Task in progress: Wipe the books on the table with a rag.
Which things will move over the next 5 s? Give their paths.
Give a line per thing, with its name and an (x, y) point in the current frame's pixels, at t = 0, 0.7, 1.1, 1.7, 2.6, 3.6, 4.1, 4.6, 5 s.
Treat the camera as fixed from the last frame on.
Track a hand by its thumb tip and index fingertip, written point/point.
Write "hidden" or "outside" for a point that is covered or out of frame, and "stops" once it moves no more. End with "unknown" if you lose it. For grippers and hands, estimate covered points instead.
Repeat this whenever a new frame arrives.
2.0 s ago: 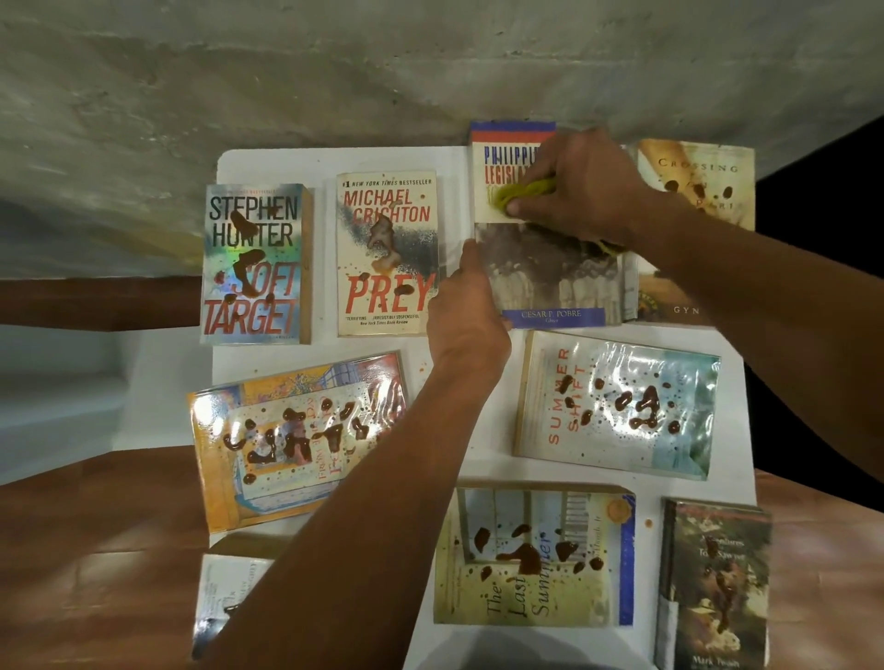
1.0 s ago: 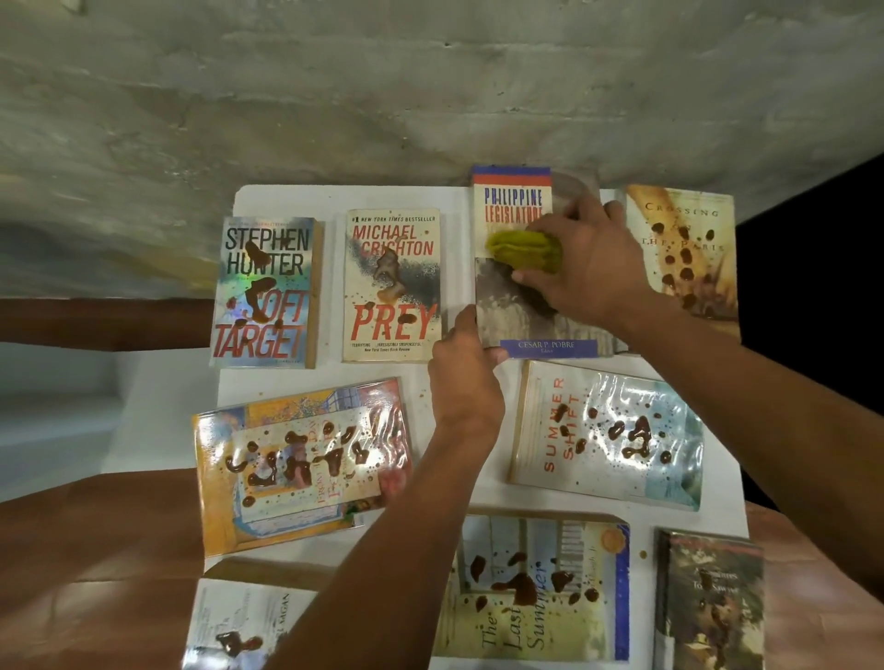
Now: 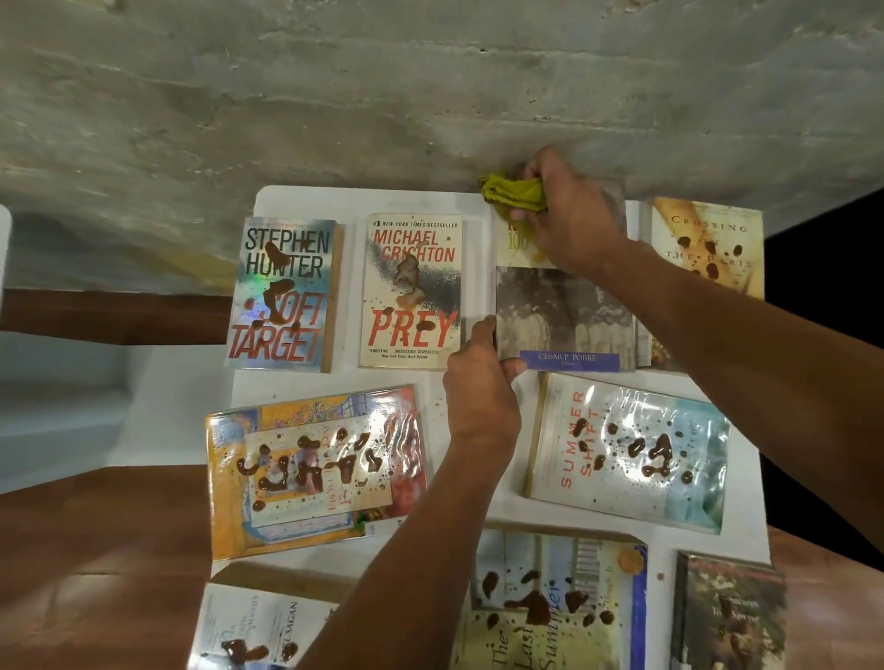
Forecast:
yellow-green rag: (515, 193) (527, 257) (530, 308) (542, 365) (580, 193) (561, 209) (566, 324) (607, 328) (608, 197)
left hand: (508, 353)/(497, 323) (519, 356)/(496, 327) (485, 362)/(498, 366) (478, 350)/(480, 341) (559, 394)/(515, 333) (557, 412)/(524, 340) (535, 390)/(521, 328) (531, 381)/(514, 322) (527, 377)/(509, 309)
right hand: (516, 209)/(532, 181) (524, 275)/(541, 247) (543, 319)/(546, 298) (539, 360)/(545, 339) (593, 212)/(605, 193) (573, 234)/(585, 210) (584, 346)/(585, 326) (623, 335)/(646, 319) (618, 217)/(628, 193)

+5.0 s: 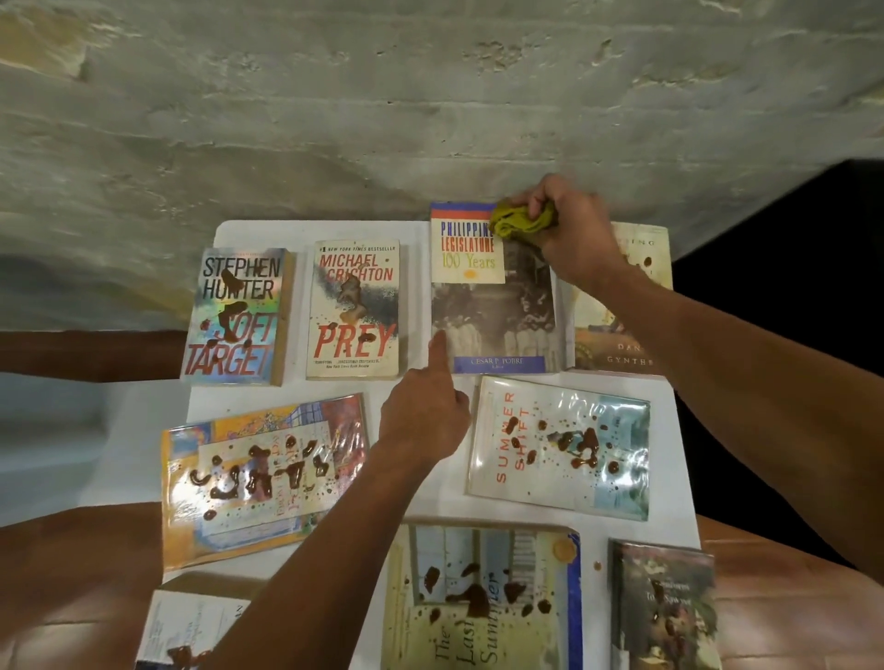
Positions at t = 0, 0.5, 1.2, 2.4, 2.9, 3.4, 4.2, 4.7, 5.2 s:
yellow-green rag: (519, 220) (505, 235) (509, 357) (597, 468) (619, 492) (595, 503) (786, 659) outside outside
left hand: (458, 380)/(441, 320) (465, 389)/(444, 329) (458, 367)/(444, 330) (472, 407)/(459, 374) (571, 453)/(585, 458) (578, 468)/(557, 432) (717, 602)/(676, 544) outside (876, 566)/(872, 558)
right hand: (533, 237)/(533, 215) (523, 254)/(517, 234) (535, 378)/(527, 366) (624, 409)/(588, 409) (640, 431)/(598, 410) (624, 453)/(589, 436) (876, 645)/(787, 566) outside outside

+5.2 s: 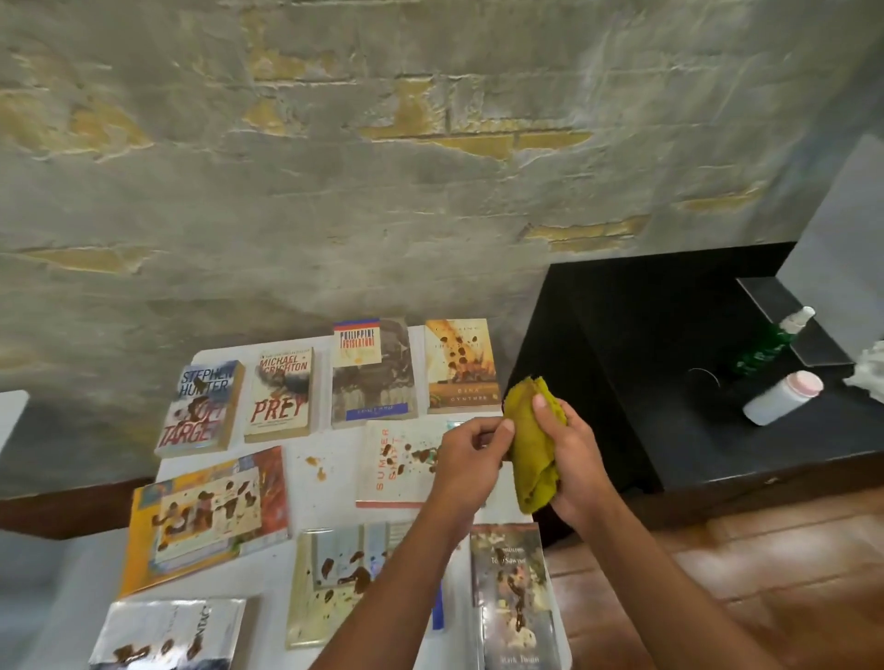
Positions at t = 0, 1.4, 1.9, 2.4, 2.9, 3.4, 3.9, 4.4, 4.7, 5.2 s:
yellow-green rag: (533, 442) (488, 324) (481, 329) (480, 332) (481, 344) (480, 346) (482, 358) (484, 371) (482, 372) (474, 329)
left hand: (507, 421)/(515, 423) (445, 402)/(422, 357) (445, 403)/(423, 357) (443, 404)/(422, 358) (445, 404)/(422, 360) (447, 404)/(427, 363) stops
right hand: (534, 398)/(518, 399) (479, 327)/(483, 327) (473, 333)/(475, 327) (474, 336)/(473, 328) (475, 351)/(474, 345) (475, 352)/(473, 344) (478, 364)/(475, 355) (481, 377)/(476, 368) (476, 378)/(473, 368) (466, 335)/(473, 321)

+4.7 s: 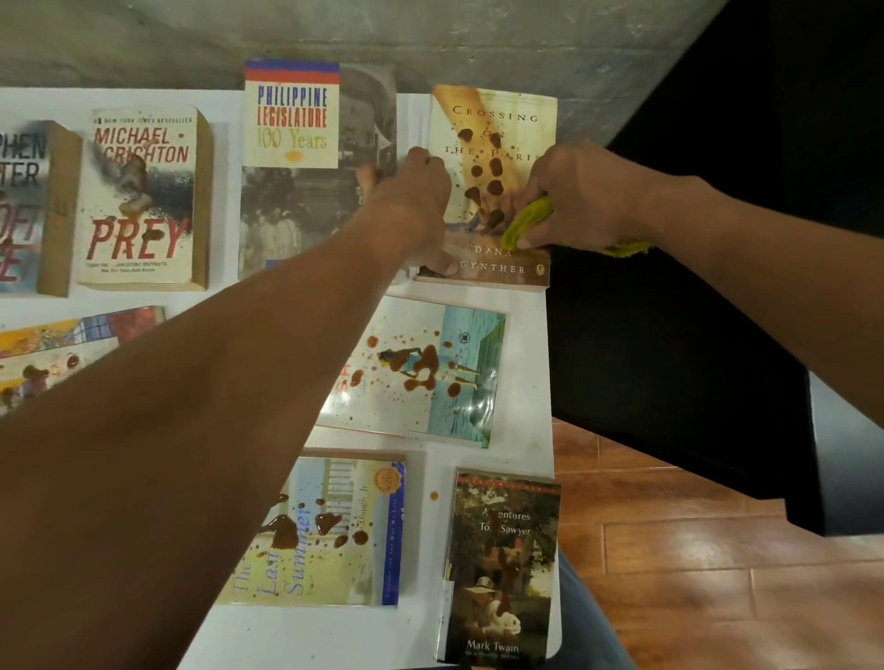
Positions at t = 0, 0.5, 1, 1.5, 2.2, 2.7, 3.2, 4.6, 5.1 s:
yellow-green rag: (528, 221) (529, 120) (524, 124) (516, 101) (490, 94) (460, 103) (478, 95) (461, 112) (452, 101)
right hand: (513, 234)/(511, 209) (510, 133)/(530, 101) (512, 132)/(531, 112) (493, 120)/(517, 99) (470, 106)/(492, 80) (447, 116)/(464, 91) (463, 114)/(477, 86) (448, 133)/(458, 99) (436, 118)/(454, 97)

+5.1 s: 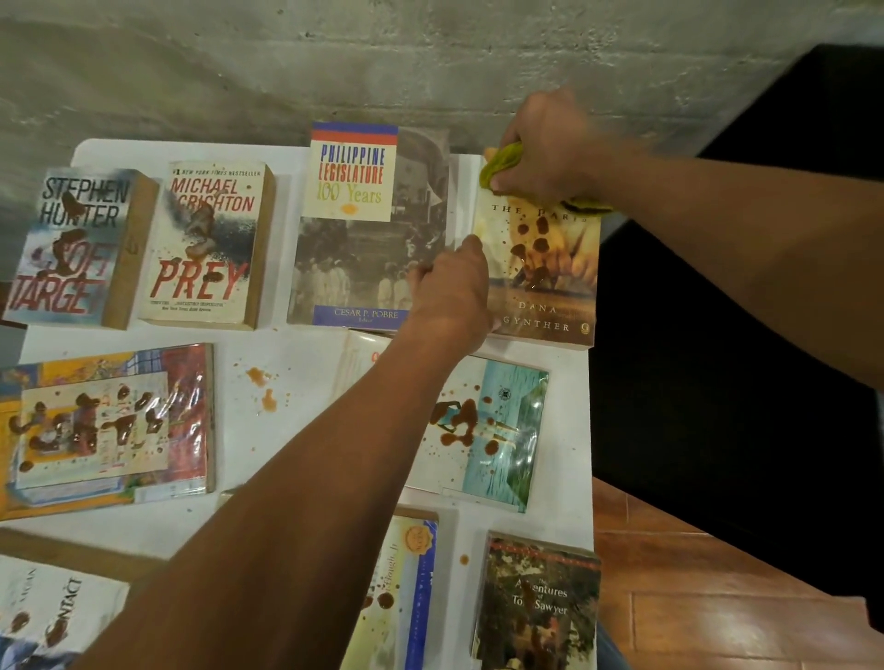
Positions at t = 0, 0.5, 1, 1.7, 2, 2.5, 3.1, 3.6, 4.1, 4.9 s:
yellow-green rag: (503, 163) (512, 145) (568, 164) (560, 199) (564, 193) (550, 199) (526, 208) (521, 203) (530, 202) (530, 211)
right hand: (487, 178)/(504, 159) (491, 152)/(520, 120) (542, 179)/(570, 168) (535, 208)/(558, 185) (536, 209)/(556, 185) (528, 212)/(549, 177) (508, 225)/(524, 198) (504, 218)/(518, 193) (513, 224)/(523, 200) (516, 226)/(522, 199)

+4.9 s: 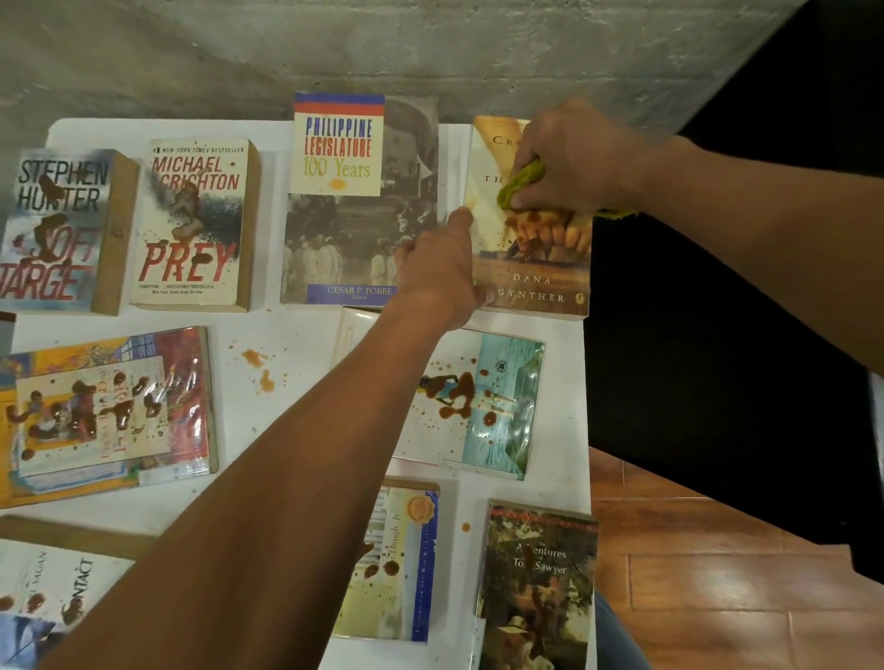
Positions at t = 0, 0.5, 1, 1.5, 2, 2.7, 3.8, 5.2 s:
yellow-green rag: (522, 181) (545, 166) (546, 188) (546, 190) (548, 199) (559, 230) (536, 233) (508, 246)
right hand: (508, 196)/(514, 169) (528, 187)/(537, 158) (532, 205)/(540, 177) (531, 209)/(536, 183) (535, 214)/(540, 185) (544, 246)/(557, 220) (520, 251)/(538, 217) (488, 262)/(506, 244)

